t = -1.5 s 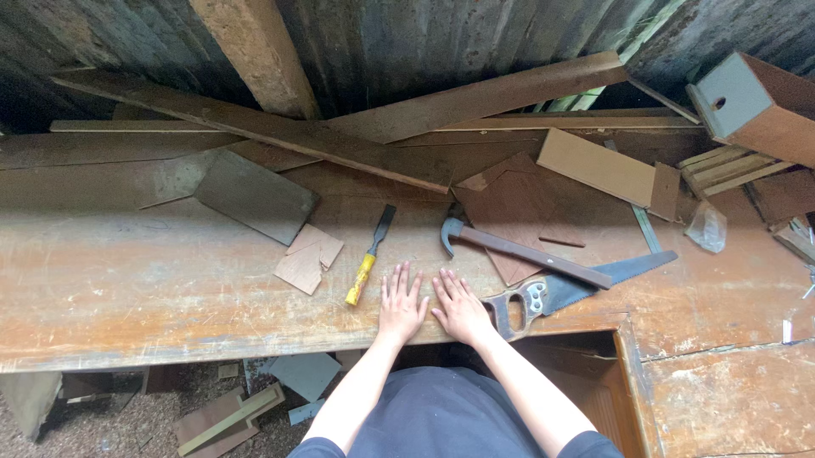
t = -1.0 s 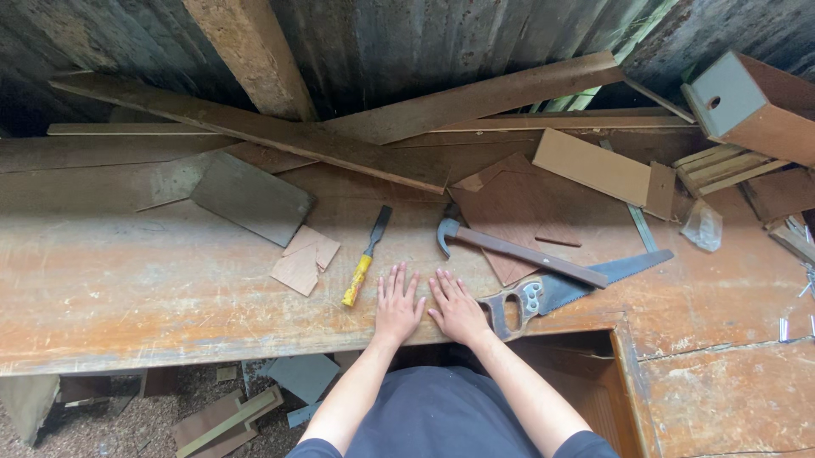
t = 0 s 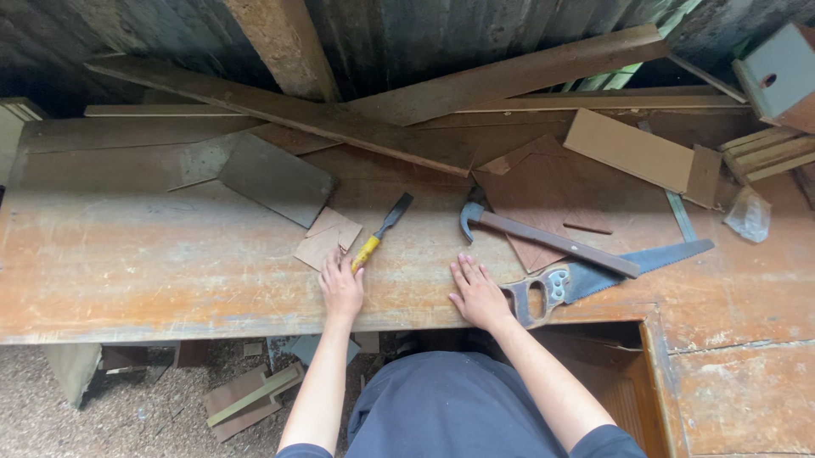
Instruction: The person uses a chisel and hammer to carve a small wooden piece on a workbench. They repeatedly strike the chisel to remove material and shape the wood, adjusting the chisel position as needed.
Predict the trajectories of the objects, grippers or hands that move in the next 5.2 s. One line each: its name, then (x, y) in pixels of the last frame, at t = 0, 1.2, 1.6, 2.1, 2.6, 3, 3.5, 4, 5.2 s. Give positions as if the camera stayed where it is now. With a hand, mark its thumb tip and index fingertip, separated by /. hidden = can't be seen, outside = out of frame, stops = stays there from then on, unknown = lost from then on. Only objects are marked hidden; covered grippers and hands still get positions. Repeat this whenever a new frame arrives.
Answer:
yellow-handled chisel: (378, 235) (421, 244) (367, 244) (380, 251) (367, 244) (362, 243) (365, 244) (388, 238) (383, 245)
claw hammer with wooden handle: (540, 237) (540, 237) (540, 237) (540, 237) (529, 234) (528, 234) (530, 233) (512, 253) (458, 263)
small notched light wood piece: (327, 239) (413, 256) (387, 263) stops
left hand: (362, 270)/(349, 256) (412, 263)/(400, 250) (358, 246)/(342, 229) (376, 255)/(366, 234) (359, 244)/(350, 222) (353, 241)/(345, 224) (356, 242)/(349, 225) (416, 233)/(412, 242) (412, 248)/(393, 251)
right hand: (451, 294)/(455, 261) (479, 258)/(484, 228) (517, 247)/(528, 223) (517, 246)/(529, 225) (522, 244)/(531, 226) (524, 244)/(532, 225) (526, 244)/(534, 224) (509, 257)/(519, 244) (457, 282)/(467, 283)

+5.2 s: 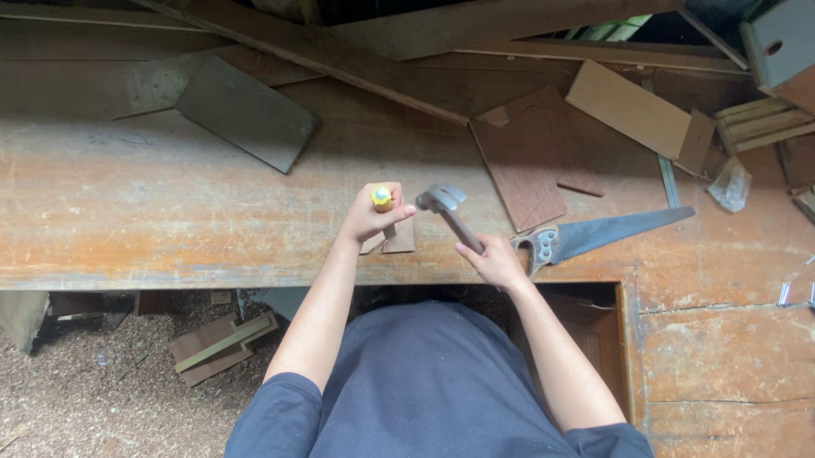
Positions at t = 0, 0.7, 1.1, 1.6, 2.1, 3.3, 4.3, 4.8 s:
yellow-handled chisel: (383, 206) (355, 213) (384, 200) (382, 203) (398, 220) stops
claw hammer with wooden handle: (461, 229) (446, 241) (444, 242) (459, 227) (451, 235) (457, 240) (456, 246) (449, 238)
left hand: (415, 211)/(393, 213) (352, 190)/(351, 202) (408, 187)/(401, 205) (406, 195)/(398, 207) (411, 210)/(412, 209) (417, 215)/(417, 212) (431, 215)/(423, 211) (423, 215)/(427, 209)
right hand: (457, 247)/(466, 248) (441, 259)/(453, 269) (441, 259)/(452, 270) (457, 247)/(457, 248) (462, 260)/(464, 241) (464, 269)/(466, 243) (483, 290)/(484, 262) (461, 271)/(465, 255)

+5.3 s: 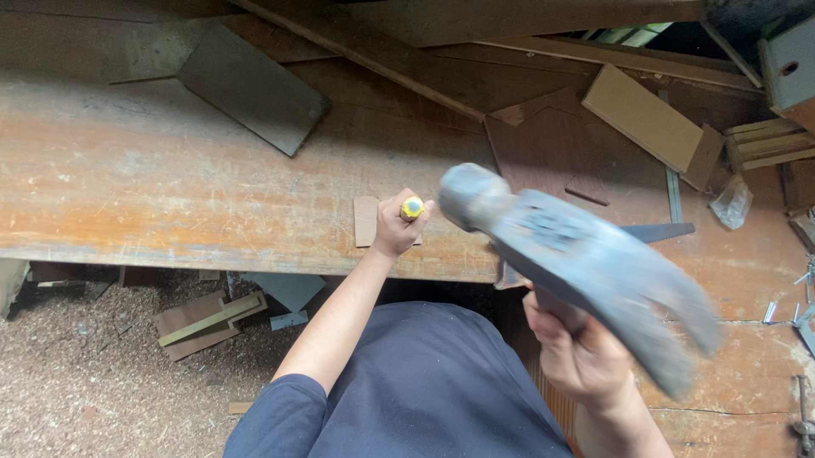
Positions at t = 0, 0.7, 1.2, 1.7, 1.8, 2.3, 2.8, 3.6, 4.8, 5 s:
yellow-handled chisel: (410, 210) (404, 208) (343, 208) (360, 203) (373, 203) (369, 210) (374, 194) (393, 191) (411, 186) (411, 189)
claw hammer with wooden handle: (567, 274) (464, 228) (457, 248) (454, 246) (454, 246) (455, 246) (458, 251) stops
left hand: (432, 203)/(420, 213) (426, 200)/(412, 212) (330, 182)/(329, 190) (372, 205)/(361, 190) (388, 212)/(380, 197) (394, 198)/(378, 201) (408, 185)/(389, 197) (424, 182)/(412, 199) (438, 185)/(425, 196) (441, 192)/(427, 201)
right hand: (541, 315)/(541, 290) (459, 242)/(466, 256) (448, 244)/(446, 248) (446, 244)/(446, 252) (446, 244)/(446, 252) (447, 243)/(445, 245) (451, 254)/(450, 254) stops

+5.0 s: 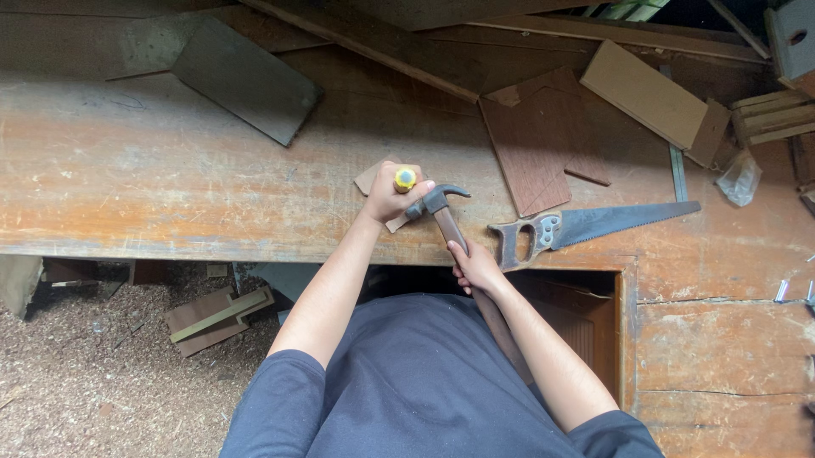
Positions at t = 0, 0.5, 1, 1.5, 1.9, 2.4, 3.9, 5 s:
yellow-handled chisel: (404, 182) (399, 175) (400, 182) (396, 191) (404, 194) (405, 204) hidden (408, 193)
claw hammer with wooden handle: (457, 243) (455, 241) (523, 190) (442, 223) (454, 223) (442, 233) (468, 228) (536, 238)
left hand: (433, 184)/(420, 193) (427, 181)/(416, 190) (427, 184)/(415, 195) (421, 192)/(416, 193) (430, 193)/(421, 198) (428, 203)/(426, 199) (433, 207)/(430, 200) (432, 198)/(415, 205)
right hand: (450, 244)/(448, 249) (449, 245)/(448, 249) (503, 233)/(507, 217) (444, 258)/(451, 232) (445, 268)/(452, 241) (443, 272)/(451, 246) (464, 252)/(468, 227) (507, 254)/(519, 237)

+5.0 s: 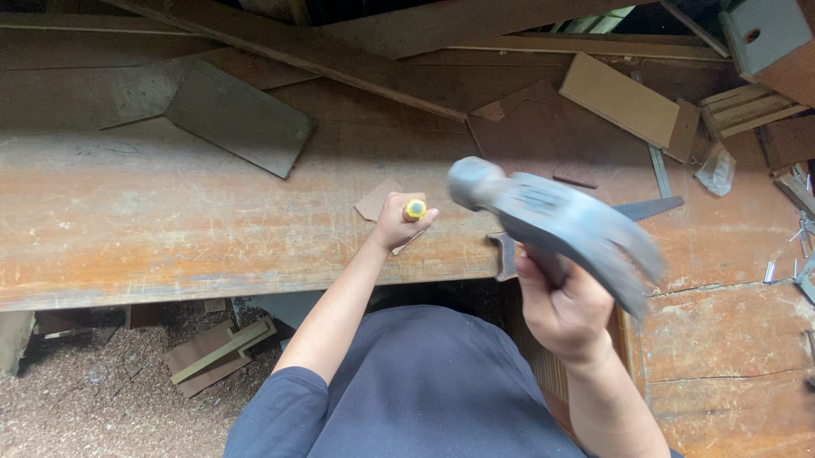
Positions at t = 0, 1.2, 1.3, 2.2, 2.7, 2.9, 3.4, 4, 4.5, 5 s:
yellow-handled chisel: (413, 211) (417, 216) (413, 218) (413, 217) (410, 217) (414, 216) (404, 214) (402, 223) (327, 228) (342, 212)
claw hammer with wooden handle: (550, 242) (491, 225) (457, 229) (458, 226) (465, 221) (561, 233) (466, 211) (450, 248) stops
left hand: (436, 214)/(420, 222) (437, 218)/(426, 220) (435, 221)/(432, 213) (436, 218)/(431, 214) (430, 218)/(429, 212) (435, 216)/(417, 221) (429, 217)/(416, 220) (424, 223)/(413, 229) (307, 204)/(304, 221) (347, 194)/(339, 208)
right hand: (525, 260)/(533, 243) (483, 244)/(489, 230) (458, 246)/(472, 238) (461, 244)/(471, 235) (468, 245)/(472, 225) (523, 256)/(525, 234) (464, 235)/(472, 238) (447, 255)/(457, 256) stops

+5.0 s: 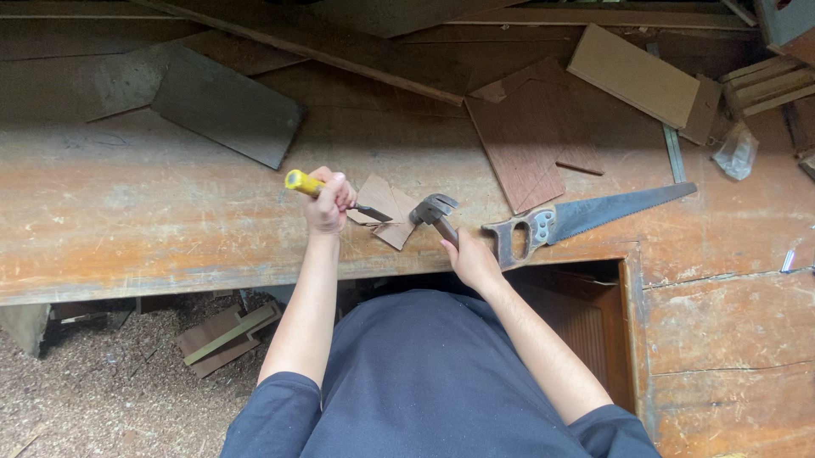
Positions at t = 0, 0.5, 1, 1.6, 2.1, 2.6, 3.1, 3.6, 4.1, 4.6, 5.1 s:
yellow-handled chisel: (336, 197) (377, 196) (380, 192) (374, 176) (357, 174) (379, 178) (380, 183) (398, 183) (400, 195) stops
claw hammer with wooden handle: (447, 232) (445, 229) (446, 230) (444, 231) (443, 232) (444, 230) (444, 228) (446, 228) (505, 199) (450, 217) (549, 235)
left hand: (341, 178)/(332, 193) (401, 191)/(392, 201) (404, 186)/(395, 198) (394, 156)/(385, 173) (368, 142)/(362, 160) (400, 161)/(391, 175) (404, 170)/(395, 186) (420, 180)/(406, 192) (422, 193)/(408, 202) (424, 204)/(420, 193) (425, 195)/(412, 204)
right hand: (445, 241)/(458, 240) (443, 240)/(457, 238) (443, 241)/(456, 240) (441, 243)/(454, 240) (441, 243)/(454, 241) (442, 241)/(455, 238) (442, 239)/(455, 236) (442, 238)/(455, 234) (489, 218)/(499, 194) (455, 238)/(465, 224) (506, 242)/(506, 225)

